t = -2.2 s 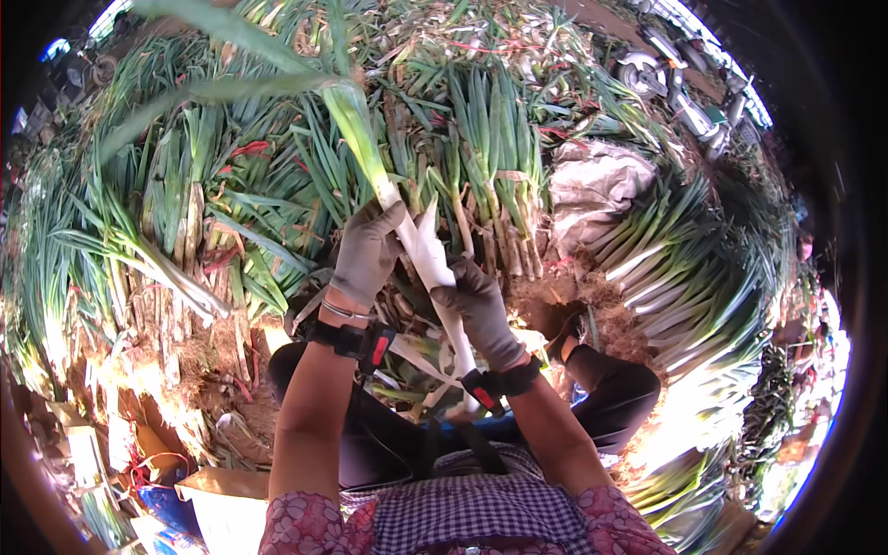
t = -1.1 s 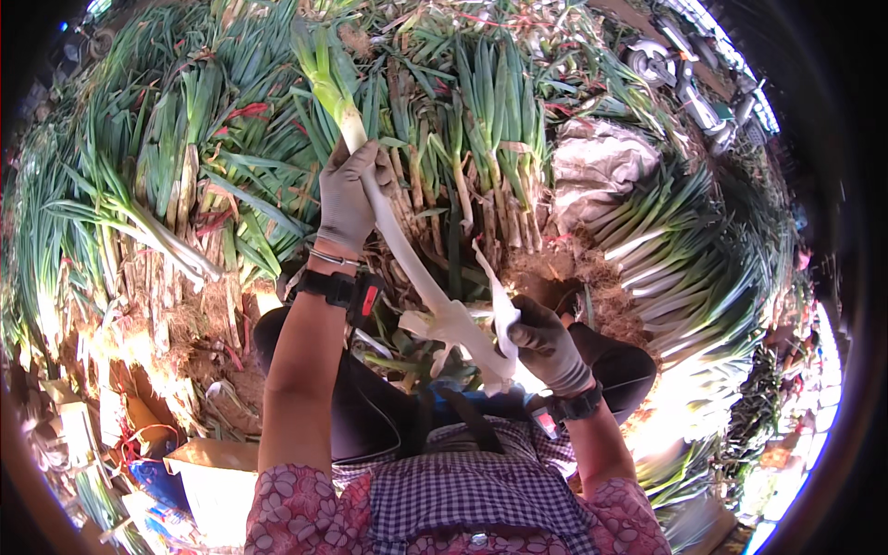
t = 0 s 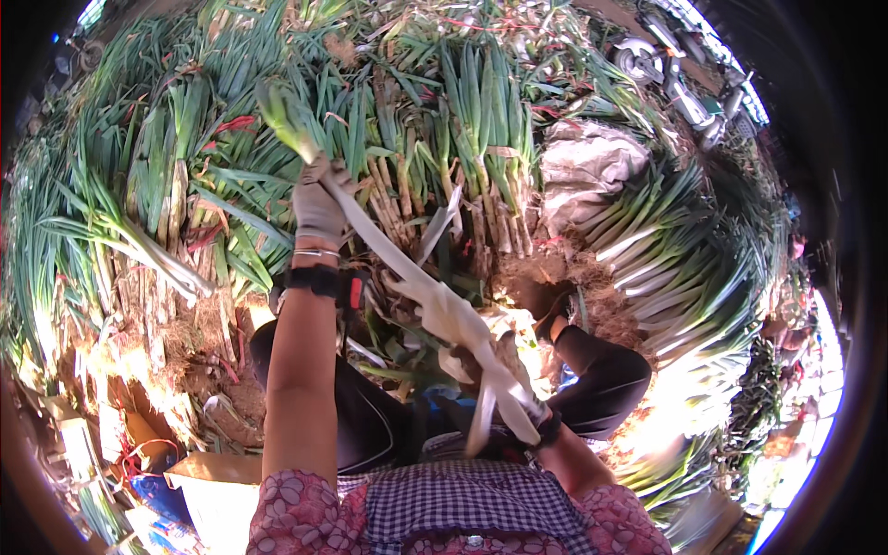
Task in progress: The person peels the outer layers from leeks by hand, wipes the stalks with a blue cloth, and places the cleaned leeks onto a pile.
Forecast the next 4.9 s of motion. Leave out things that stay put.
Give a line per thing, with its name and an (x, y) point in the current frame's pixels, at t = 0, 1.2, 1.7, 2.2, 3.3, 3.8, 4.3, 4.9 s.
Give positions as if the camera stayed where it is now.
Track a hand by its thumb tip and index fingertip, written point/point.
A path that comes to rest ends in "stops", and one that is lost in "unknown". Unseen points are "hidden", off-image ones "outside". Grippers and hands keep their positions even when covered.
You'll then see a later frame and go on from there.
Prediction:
long white-stalked leek: (347, 205) (374, 199) (373, 200) (395, 208) (385, 180) (383, 188) (371, 182) (365, 190)
white leek peel: (465, 333) (442, 331) (415, 321) stops
left hand: (322, 151)/(324, 154) (359, 141)/(373, 131) (359, 141)/(374, 137) (393, 176)/(391, 182) (359, 152)/(382, 161) (376, 162)/(377, 158) (378, 159)/(363, 150) (378, 179)/(365, 169)
right hand: (499, 341)/(459, 335) (506, 270)/(491, 274) (469, 333)/(476, 284) (460, 341)/(458, 291) (439, 305)/(452, 289) (426, 343)/(442, 334) (418, 302)/(438, 273) (429, 342)/(436, 337)

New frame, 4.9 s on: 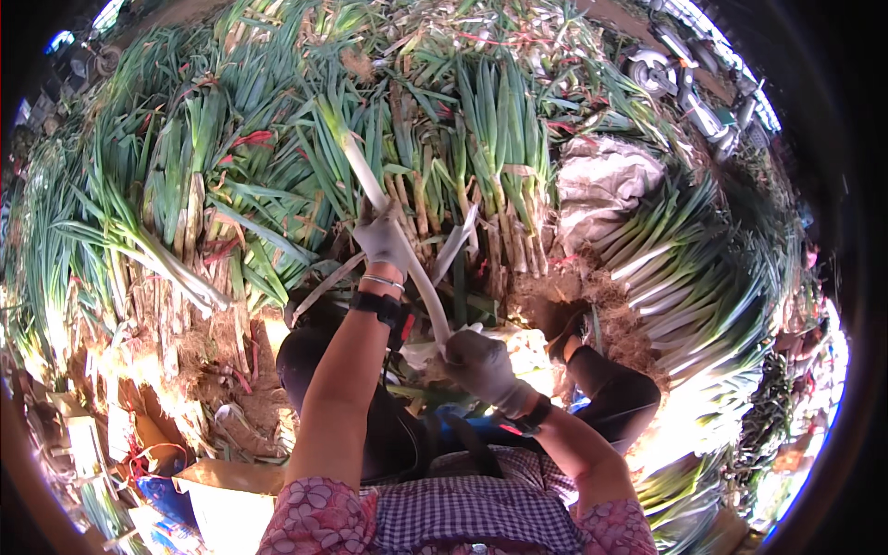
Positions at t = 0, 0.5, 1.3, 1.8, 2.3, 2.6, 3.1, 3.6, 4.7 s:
long white-stalked leek: (382, 208) (388, 202) (499, 259) (529, 281) (555, 281) (568, 259) (568, 291) (519, 305) (154, 196)
blue cloth: hidden hidden hidden (590, 389) (570, 374) (641, 276) (569, 214) (554, 235) (523, 314)
left hand: (395, 197)/(382, 186) (382, 189)/(389, 193) (445, 319)/(463, 322) (486, 320)/(487, 311) (517, 329)/(512, 346) (532, 305)/(529, 311) (528, 359)/(529, 345) (481, 389)/(489, 373) (177, 212)/(167, 193)
right hand: (443, 362)/(450, 357) (423, 362)/(427, 321) (511, 207)/(501, 199) (615, 393)/(611, 393) (573, 387)/(573, 392) (645, 290)/(651, 275) (563, 238)/(562, 233) (540, 257)/(535, 244) (522, 310)/(514, 306)

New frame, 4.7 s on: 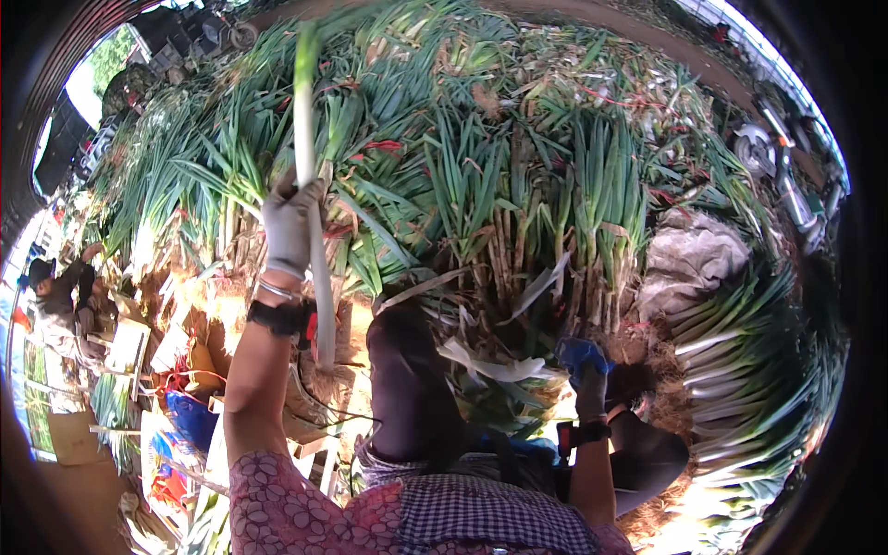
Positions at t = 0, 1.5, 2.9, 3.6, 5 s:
long white-stalked leek: (305, 166) (258, 233) stops
blue cloth: (583, 361) (634, 399) stops
thin leafy leek: hidden (530, 209) (530, 209) (485, 213) (491, 258)
left hand: (320, 185)/(313, 168) (509, 214)/(513, 203) (418, 236)/(432, 230) (460, 236)/(460, 229) (499, 238)/(505, 230)
right hand: (582, 356)/(577, 351) (649, 534)/(649, 533) (454, 336)/(451, 324) (504, 329)/(504, 318) (493, 271)/(497, 257)

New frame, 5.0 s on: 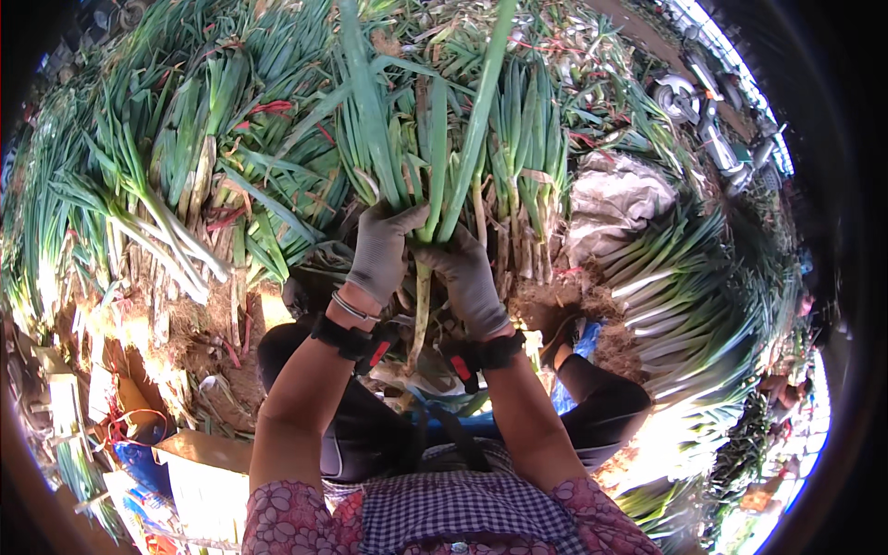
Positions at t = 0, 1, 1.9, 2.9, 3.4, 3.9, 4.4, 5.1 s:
thin leafy leek: (426, 243) (425, 261) (411, 295) (455, 310) (469, 344) (454, 341) (444, 381) (474, 354)
left hand: (424, 207)/(429, 195) (418, 217)/(426, 218) (408, 266)/(414, 269) (463, 313)/(469, 314) (479, 373)/(471, 371) (467, 369)/(468, 355) (454, 394)/(456, 381) (475, 360)/(481, 326)
right hand: (421, 246)/(422, 228) (471, 251)/(457, 256) (475, 291)/(465, 304) (468, 298)/(469, 280) (496, 304)/(482, 311) (482, 321)/(476, 307) (483, 336)/(478, 354) (431, 343)/(422, 332)

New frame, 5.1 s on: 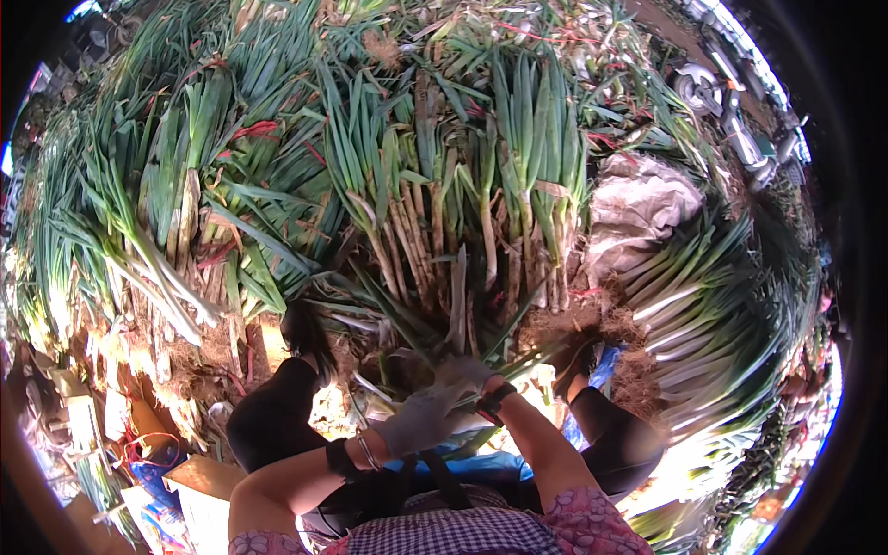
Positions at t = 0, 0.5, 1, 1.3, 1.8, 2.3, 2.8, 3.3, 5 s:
thin leafy leek: (479, 391) (454, 383) (454, 383) (454, 383) (454, 383) hidden hidden hidden hidden
leek with broad pale leaves: (438, 215) (438, 215) (430, 242) (423, 303) (405, 304) (355, 307) (372, 294) (389, 307) (321, 302)
left hand: (468, 421)/(478, 382) (448, 410)/(455, 371) (449, 359)/(450, 345) (406, 265)/(431, 257) (370, 251)/(404, 241) (361, 289)/(372, 277) (365, 259)/(376, 249) (364, 275)/(383, 244) (286, 244)/(295, 235)
right hand: (434, 381)/(424, 367) (411, 284)/(428, 263) (456, 311)/(451, 312) (513, 448)/(507, 427) (492, 418)/(503, 383) (359, 314)/(358, 281) (433, 398)/(441, 391) (397, 327)/(404, 300) (434, 398)/(432, 363)

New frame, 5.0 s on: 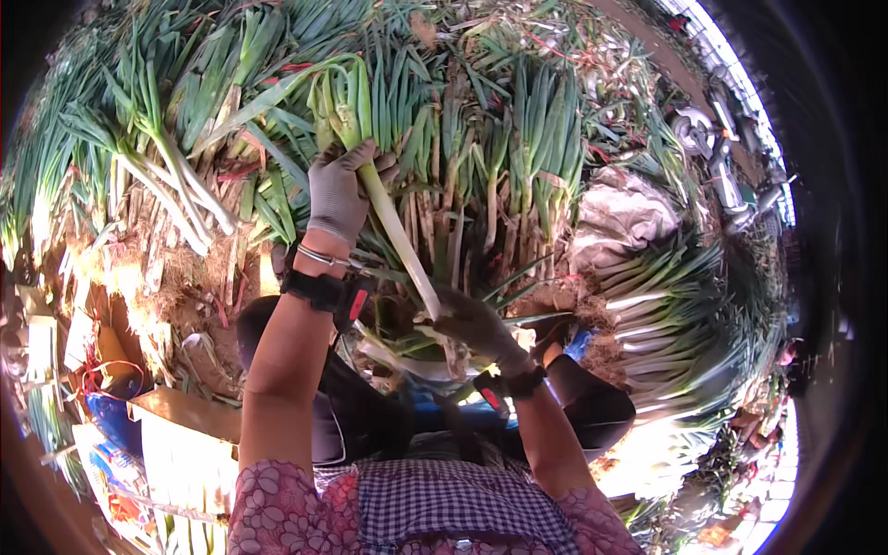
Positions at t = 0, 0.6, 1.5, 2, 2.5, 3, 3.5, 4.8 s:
leek with broad pale leaves: (380, 201) (363, 192) (419, 210) (410, 227) (391, 206) (418, 226) (396, 229) (427, 291)
left hand: (363, 143)/(369, 140) (346, 136)/(351, 132) (397, 171)/(415, 174) (378, 157)/(395, 158) (345, 130)/(364, 134) (394, 166)/(403, 169) (406, 158)/(412, 165) (446, 272)/(451, 282)
right hand: (450, 321)/(452, 288) (475, 344)/(474, 330) (422, 230)/(439, 220) (505, 288)/(491, 288) (456, 359)/(448, 332) (498, 378)/(483, 390) (507, 354)/(508, 337) (470, 248)/(473, 232)

